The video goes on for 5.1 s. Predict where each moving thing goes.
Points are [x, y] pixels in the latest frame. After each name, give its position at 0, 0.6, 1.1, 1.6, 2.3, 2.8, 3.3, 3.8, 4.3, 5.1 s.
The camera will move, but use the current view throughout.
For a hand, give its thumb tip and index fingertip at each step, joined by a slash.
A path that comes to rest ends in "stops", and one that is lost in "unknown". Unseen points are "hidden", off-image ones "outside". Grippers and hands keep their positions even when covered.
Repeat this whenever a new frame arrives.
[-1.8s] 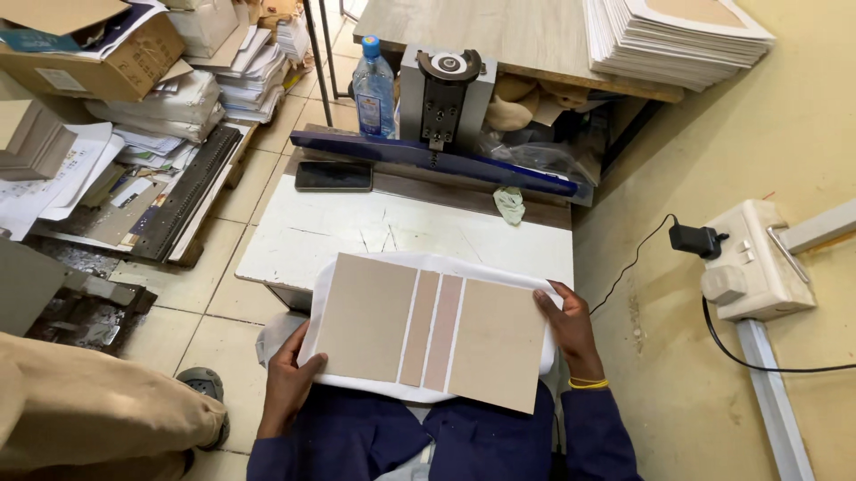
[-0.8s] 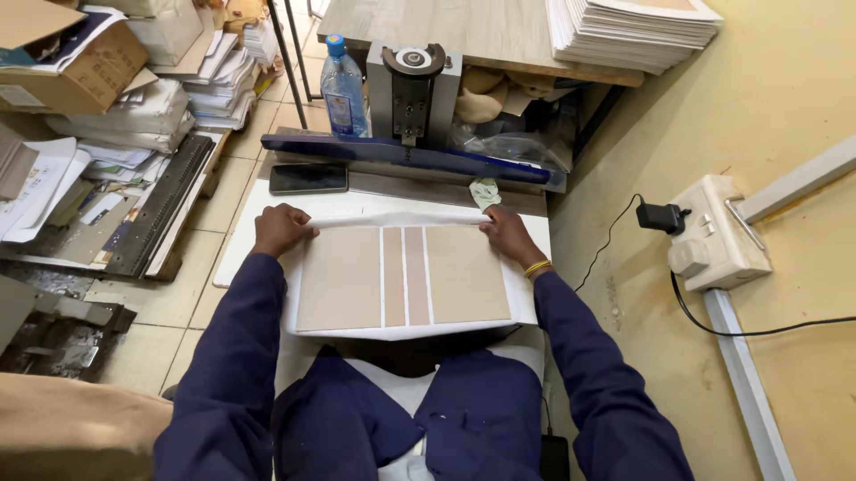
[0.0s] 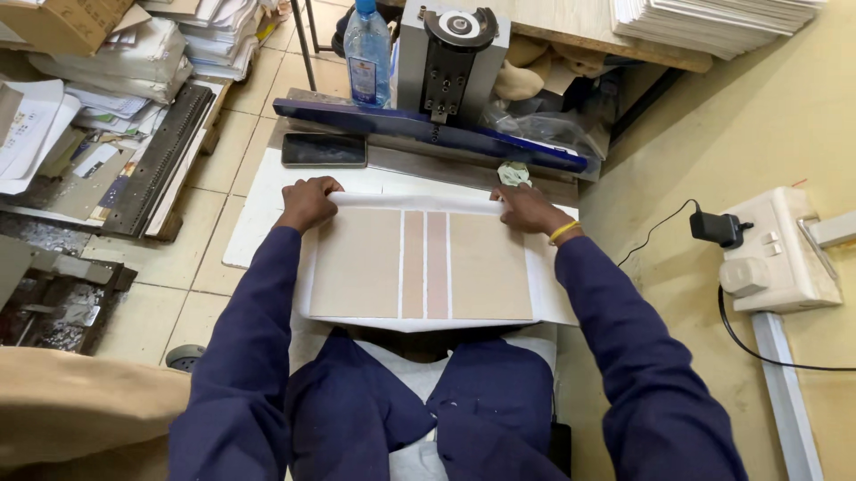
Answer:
left hand: [328, 210]/[338, 200] [384, 217]/[388, 198] [417, 218]/[413, 214] [408, 240]/[416, 222] [405, 242]/[414, 226] [397, 239]/[408, 222] [393, 233]/[390, 232] [373, 234]/[372, 224] [364, 239]/[376, 225] [367, 237]/[370, 218]
right hand: [501, 218]/[496, 202] [410, 244]/[419, 199] [416, 239]/[428, 215] [415, 235]/[424, 225] [424, 250]/[438, 214] [440, 245]/[441, 227] [440, 250]/[453, 224] [460, 243]/[470, 217] [479, 247]/[480, 224] [480, 245]/[492, 223]

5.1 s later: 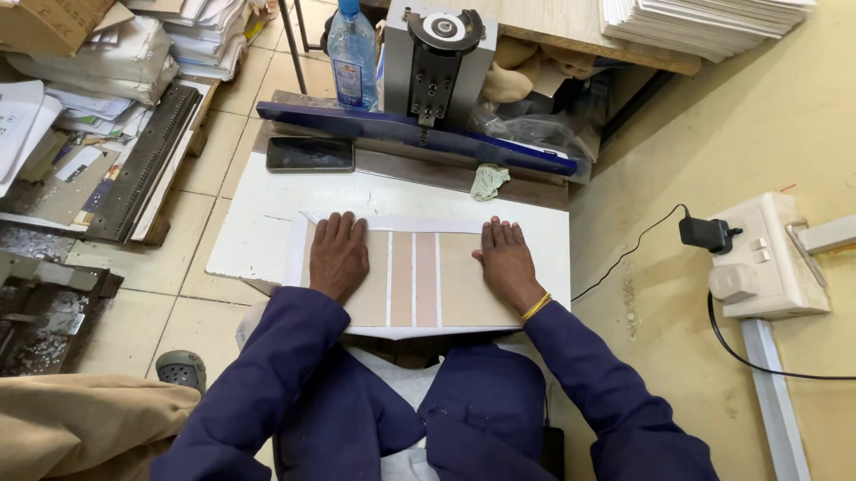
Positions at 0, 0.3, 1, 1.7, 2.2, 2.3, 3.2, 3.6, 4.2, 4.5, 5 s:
cardboard book cover with white paper border: [413, 277] [414, 278] [414, 276] [411, 275] [412, 276] [410, 277] [413, 282] [400, 289] [426, 314] [481, 330] [488, 338]
crumpled pale green cloth: [488, 180] [488, 180] [420, 222] [376, 223] [324, 231] [341, 225] [476, 181] [480, 175] stops
left hand: [360, 242]/[363, 223] [364, 239]/[367, 217] [360, 233]/[359, 219] [355, 234]/[355, 224] [374, 244]/[365, 247] [371, 245]/[362, 251] [399, 345]/[394, 327] [337, 332]/[330, 333] [389, 312]/[387, 306] [468, 311]/[459, 324] [442, 389]/[424, 378]
right hand: [473, 250]/[486, 227] [479, 234]/[483, 217] [417, 222]/[421, 221] [364, 218]/[364, 214] [313, 230]/[312, 222] [325, 234]/[323, 227] [474, 209]/[471, 182] [430, 283]/[424, 264] [382, 301]/[366, 299] [504, 277]/[509, 282] [650, 296]/[677, 293]

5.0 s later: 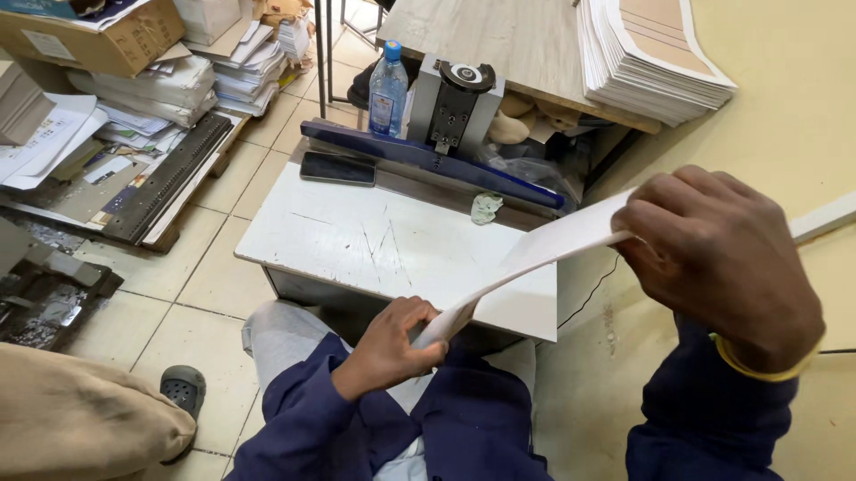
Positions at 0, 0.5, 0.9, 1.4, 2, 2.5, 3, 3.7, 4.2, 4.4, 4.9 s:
cardboard book cover with white paper border: [488, 283] [483, 319] [428, 281] [426, 270] stops
left hand: [443, 343]/[428, 334] [361, 325]/[350, 315] [364, 227]/[358, 222] [371, 222]/[371, 216] [421, 229]/[418, 222] [416, 240]/[421, 227] [412, 245]/[423, 233] [412, 237]/[421, 222] [414, 243]/[417, 233] [412, 240]/[415, 233] [403, 241]/[398, 224]
right hand: [610, 232]/[628, 228] [629, 285]/[628, 277] [505, 252]/[505, 247] [440, 244]/[449, 224] [420, 245]/[430, 227] [423, 243]/[425, 233] [426, 254]/[438, 229] [438, 245]/[454, 234] [446, 245]/[459, 232] [451, 247]/[458, 242] [465, 251]/[475, 239]

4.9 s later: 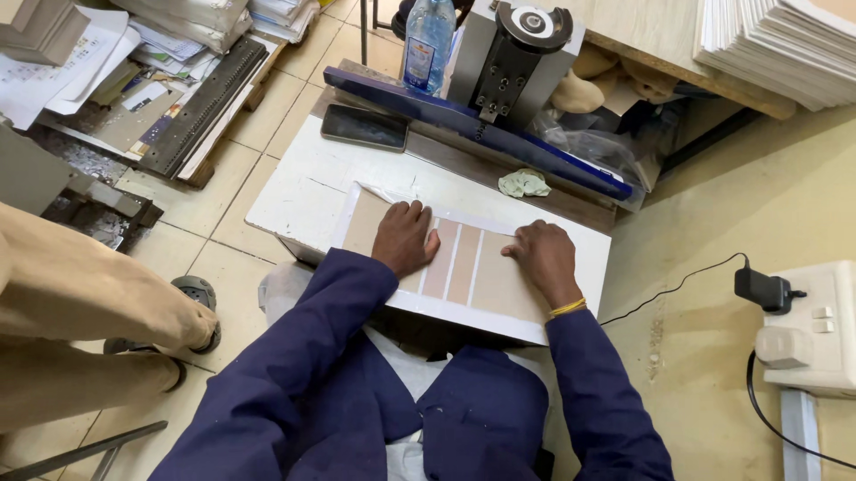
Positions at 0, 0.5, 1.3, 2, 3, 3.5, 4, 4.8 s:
cardboard book cover with white paper border: [451, 262] [451, 262] [454, 261] [452, 264] [448, 263] [450, 265] [442, 279] [450, 329]
crumpled pale green cloth: [523, 184] [523, 184] [523, 184] [557, 237] [383, 196] [536, 191] [554, 199] [554, 199]
left hand: [434, 232]/[430, 210] [426, 233]/[416, 207] [414, 224]/[415, 205] [414, 223]/[412, 207] [413, 224]/[400, 233] [412, 227]/[401, 232] [362, 319]/[360, 305] [427, 183]/[429, 167]
right hand: [503, 251]/[517, 236] [517, 258]/[534, 230] [518, 213]/[520, 191] [558, 245]/[552, 240] [393, 203]/[391, 199] [517, 210]/[543, 184] [482, 272]/[492, 244] [515, 362]/[504, 321]

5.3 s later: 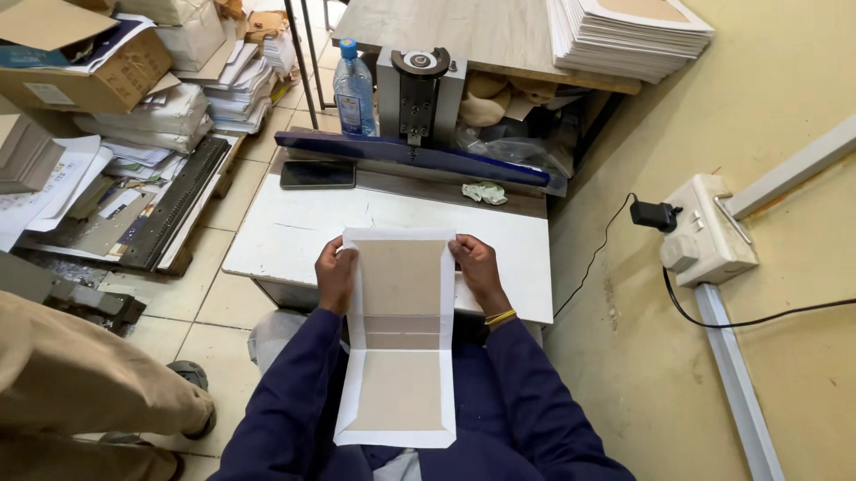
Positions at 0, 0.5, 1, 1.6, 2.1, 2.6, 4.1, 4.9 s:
cardboard book cover with white paper border: [400, 334] [399, 336] [404, 326] [415, 327] [420, 325] [420, 327] [419, 316] [416, 313]
left hand: [350, 249]/[352, 238] [348, 242]/[345, 233] [350, 233]/[349, 224] [361, 240]/[365, 234] [361, 241]/[373, 234] [372, 239]/[375, 238] [387, 227]/[385, 219] [394, 245]/[393, 223]
right hand: [452, 242]/[449, 237] [454, 234]/[456, 235] [468, 233]/[460, 231] [478, 237]/[480, 244] [485, 237]/[488, 244] [486, 242]/[488, 249] [392, 246]/[402, 220] [403, 252]/[409, 226]

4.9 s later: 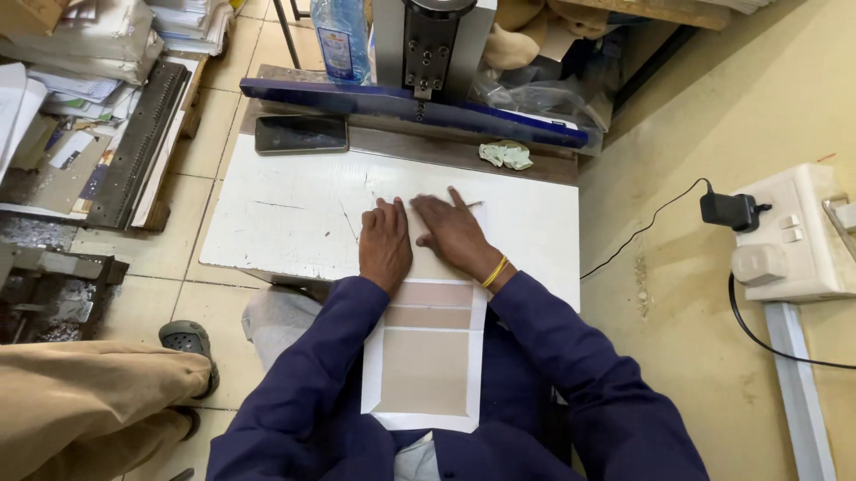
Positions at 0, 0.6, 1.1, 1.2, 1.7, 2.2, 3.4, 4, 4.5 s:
cardboard book cover with white paper border: [428, 307] [428, 307] [428, 308] [428, 308] [427, 309] [424, 308] [426, 319] [452, 317] [431, 342]
crumpled pale green cloth: [504, 155] [504, 155] [504, 155] [499, 150] [459, 207] [371, 187] [527, 195] stops
left hand: [400, 229]/[398, 200] [401, 230]/[411, 199] [402, 230]/[409, 201] [404, 230]/[410, 204] [404, 230]/[400, 210] [405, 229]/[400, 216] [391, 368]/[389, 367] [316, 247]/[368, 217] [387, 238]/[393, 218]
right hand: [412, 239]/[417, 204] [434, 242]/[458, 205] [444, 209]/[457, 188] [470, 172]/[479, 158] [457, 215]/[459, 210] [377, 201]/[381, 194] [386, 349]/[359, 346] [534, 256]/[538, 243] [515, 242]/[504, 226]

